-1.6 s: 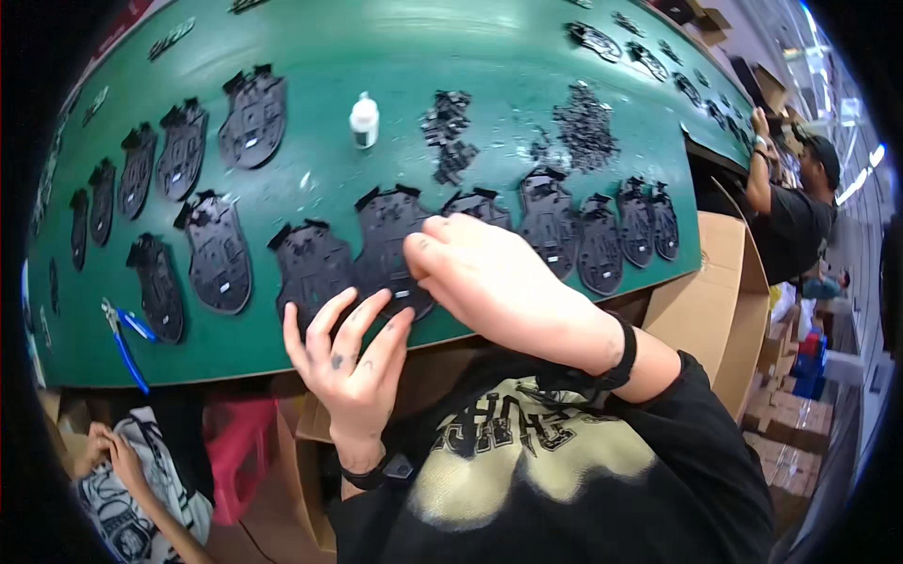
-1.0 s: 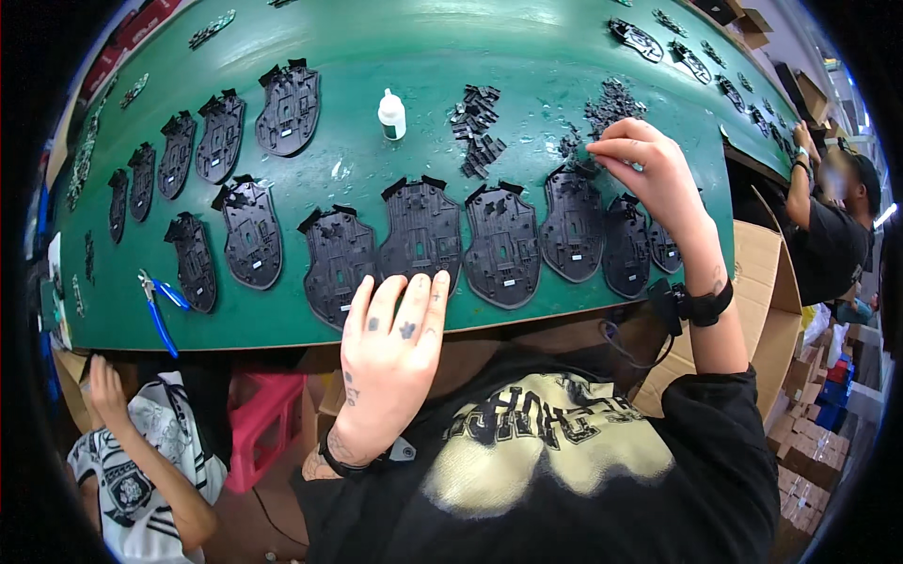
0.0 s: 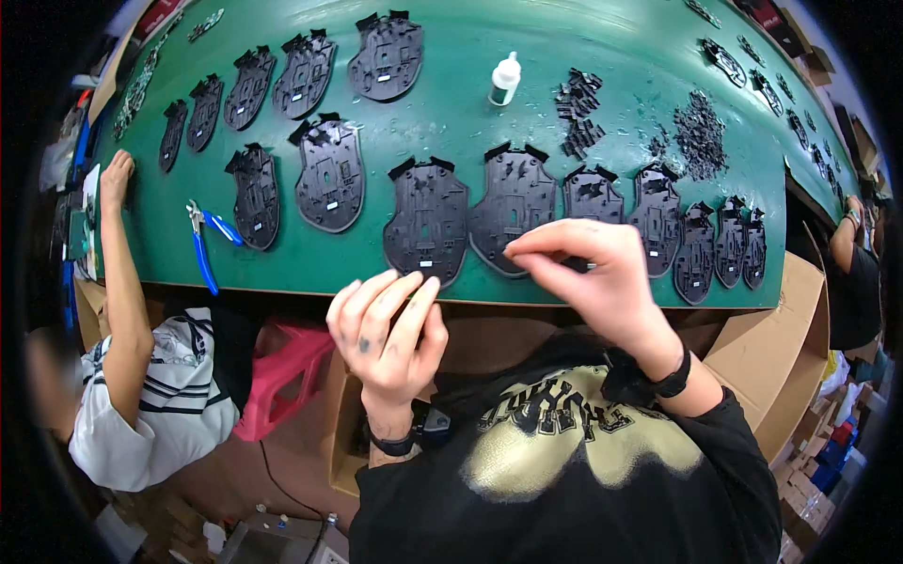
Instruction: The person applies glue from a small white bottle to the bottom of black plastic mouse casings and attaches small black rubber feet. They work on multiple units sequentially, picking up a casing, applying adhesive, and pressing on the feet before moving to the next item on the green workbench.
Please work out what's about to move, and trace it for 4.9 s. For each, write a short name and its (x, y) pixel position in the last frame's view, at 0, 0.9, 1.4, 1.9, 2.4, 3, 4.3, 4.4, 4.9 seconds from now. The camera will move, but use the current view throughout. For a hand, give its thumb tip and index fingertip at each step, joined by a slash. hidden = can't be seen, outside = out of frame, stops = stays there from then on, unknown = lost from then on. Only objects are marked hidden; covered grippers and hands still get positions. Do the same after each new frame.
small white glue bottle: (504, 80) (504, 80) (504, 80) (501, 74) (538, 242) (502, 273) (572, 275) (570, 274) (611, 272)
left hand: (426, 305)/(431, 284) (448, 286)/(458, 283) (427, 240)/(422, 215) (503, 92)/(488, 84) (544, 268)/(531, 198) (433, 307)/(437, 289) (519, 319)/(533, 287) (519, 317)/(533, 287) (523, 325)/(532, 296)
right hand: (528, 259)/(520, 245) (471, 259)/(471, 247) (499, 254)/(512, 242) (607, 233)/(611, 228) (570, 220)/(504, 196) (488, 292)/(497, 251) (553, 279)/(568, 252) (553, 279)/(565, 252) (585, 278)/(609, 250)

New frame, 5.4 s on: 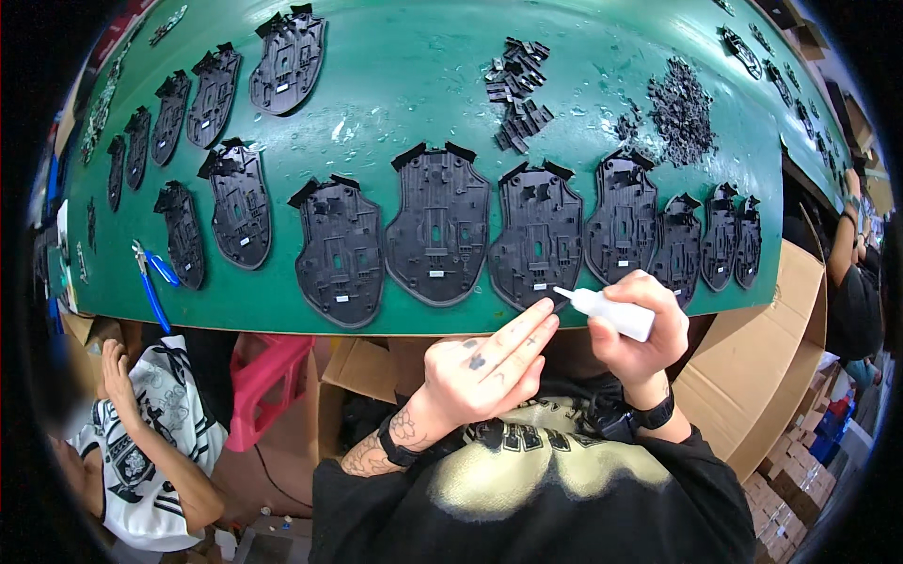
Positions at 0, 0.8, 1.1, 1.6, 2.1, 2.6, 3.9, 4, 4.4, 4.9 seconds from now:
small white glue bottle: (614, 313) (685, 302) (679, 290) (682, 294) (741, 305) (722, 310) (759, 288) (758, 288) (787, 288) (787, 288)
left hand: (530, 352)/(549, 321) (573, 365)/(599, 334) (591, 357)/(619, 319) (588, 355)/(619, 313) (612, 354)/(648, 321) (627, 347)/(662, 320) (683, 329)/(705, 298) (683, 328)/(704, 297) (685, 327)/(707, 296) (685, 330)/(711, 301)
right hand: (580, 317)/(616, 287) (659, 296)/(687, 282) (645, 288)/(673, 272) (646, 293)/(675, 274) (724, 298)/(732, 293) (692, 291)/(710, 296) (747, 260)/(748, 285) (746, 264)/(747, 287) (783, 265)/(778, 284) (783, 259)/(776, 285)

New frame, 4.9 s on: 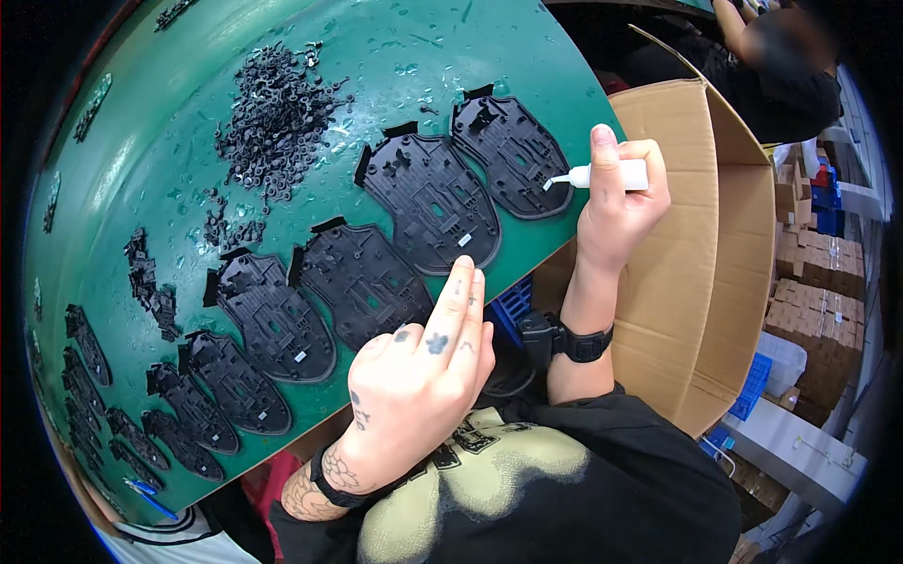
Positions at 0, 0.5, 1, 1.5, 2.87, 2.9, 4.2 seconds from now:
small white glue bottle: (611, 176) (661, 169) (160, 153) (94, 263) (95, 285) stops
black mouse casing: (181, 446) (181, 446) (181, 446) (189, 457) (116, 361) (118, 358) outside
left hand: (465, 335)/(475, 283) (488, 342)/(508, 291) (164, 440)/(127, 421) (178, 440)/(144, 422) (127, 365)/(90, 326) (127, 368)/(92, 328) (190, 388)/(153, 363)
right hand: (596, 127)/(609, 168) (681, 148)/(664, 150) (250, 166)/(239, 71) (122, 247)/(108, 226) (112, 320)/(104, 302) (114, 322)/(107, 302) outside

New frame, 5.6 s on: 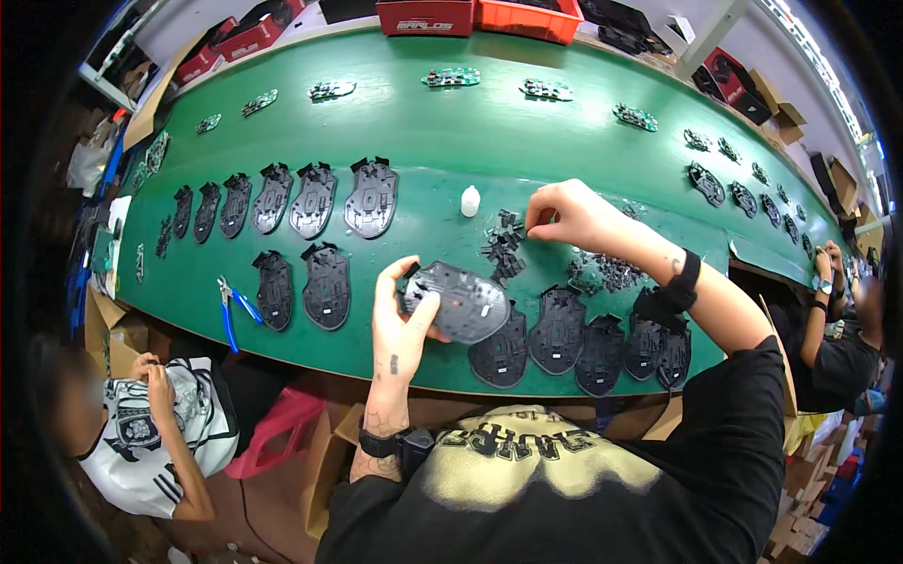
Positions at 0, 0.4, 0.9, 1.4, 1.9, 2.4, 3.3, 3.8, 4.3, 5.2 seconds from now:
black mouse casing: (459, 302) (497, 262) (573, 251) (641, 161) (652, 165) stops
black mouse casing: (499, 350) (499, 350) (499, 350) (499, 350) (459, 325) (455, 292) (553, 172) (583, 153) stops
black mouse casing: (556, 330) (556, 330) (556, 330) (556, 330) (556, 330) (556, 330) (556, 330) (528, 333) (452, 314) (509, 247)
left hand: (435, 298)/(415, 258) (484, 264)/(460, 225) (527, 258)/(508, 202) (476, 329)/(470, 294) (446, 311)/(426, 283) (439, 280)/(419, 255) (518, 270)/(499, 221) (521, 315)/(520, 289) (436, 306)/(418, 272) (497, 247)/(473, 206)
right hand: (536, 235)/(533, 229) (528, 241)/(518, 229) (546, 239)/(533, 231) (645, 154)/(645, 146) (514, 205)/(513, 195) (505, 210)/(507, 204) (556, 159)/(548, 151) (573, 141)/(573, 127) (514, 219)/(510, 213) (525, 234)/(510, 212)

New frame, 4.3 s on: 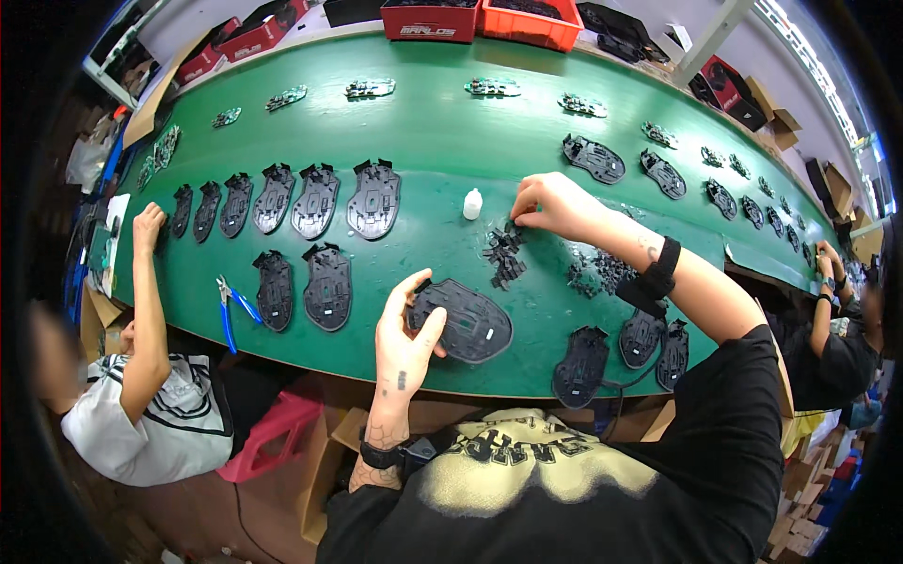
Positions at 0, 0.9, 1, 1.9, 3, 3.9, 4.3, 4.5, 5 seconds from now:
black mouse casing: (461, 320) (522, 253) (533, 252) (517, 143) (534, 147) stops
black mouse casing: (580, 367) (580, 367) (580, 367) (534, 359) (471, 292) (474, 281) (473, 273) (472, 272) (364, 138)
left hand: (443, 311)/(426, 277) (508, 252)/(484, 210) (520, 249)/(495, 204) (528, 343)/(528, 316) (454, 303)/(436, 259) (460, 294)/(435, 244) (460, 290)/(435, 241) (459, 280)/(442, 231) (338, 133)/(321, 118)
right hand: (522, 224)/(518, 218) (537, 240)/(521, 217) (545, 239)/(523, 217) (526, 125)/(526, 116) (524, 224)/(509, 217) (503, 260)/(501, 250) (486, 255)/(488, 244) (479, 254)/(468, 240) (585, 248)/(578, 199)

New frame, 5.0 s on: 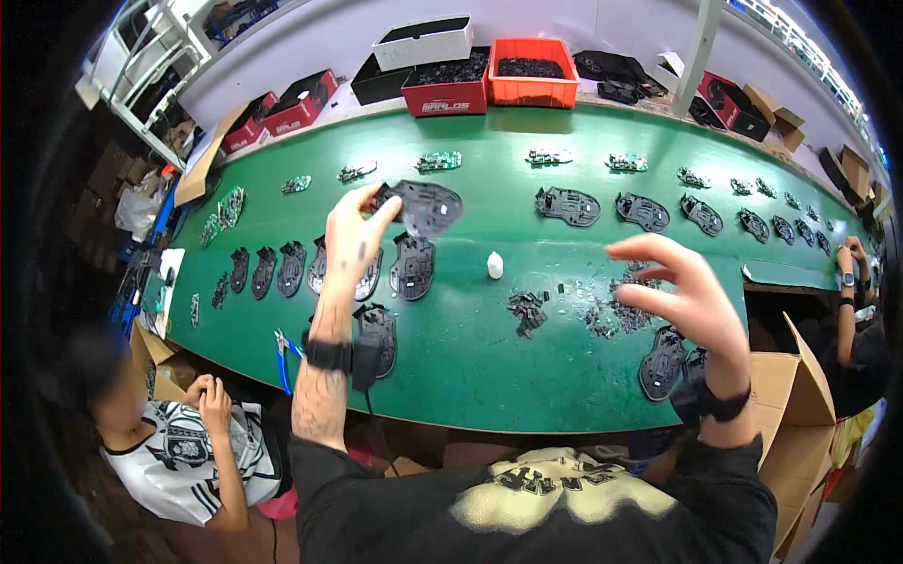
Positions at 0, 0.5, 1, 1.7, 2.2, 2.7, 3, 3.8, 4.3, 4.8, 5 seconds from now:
black mouse casing: (420, 207) (445, 197) stops
black mouse casing: (662, 364) (662, 364) (650, 363) (520, 361) (491, 353) (502, 352) (441, 281) (371, 203) stops
black mouse casing: (694, 378) (694, 378) (692, 367) (653, 362) (653, 362) (653, 362) (653, 362) (612, 368) (531, 376) (440, 355) (439, 346)
left hand: (396, 202)/(378, 188) (399, 186)/(379, 179) (637, 359)/(647, 324) (503, 350)/(487, 322) (478, 340)/(462, 318) (489, 337)/(481, 308) (420, 269)/(408, 244) (416, 246)/(415, 237) (516, 371)/(502, 352) (428, 353)/(417, 331) (435, 348)/(420, 320)
right hand: (625, 296)/(616, 252) (705, 375)/(726, 351) (675, 369)/(692, 345) (581, 296)/(587, 290) (547, 316)/(548, 308) (518, 350)/(512, 326) (550, 321)/(546, 293) (603, 385)/(626, 352) (534, 294)/(538, 286) (524, 297)/(530, 293) (480, 341)/(481, 334)

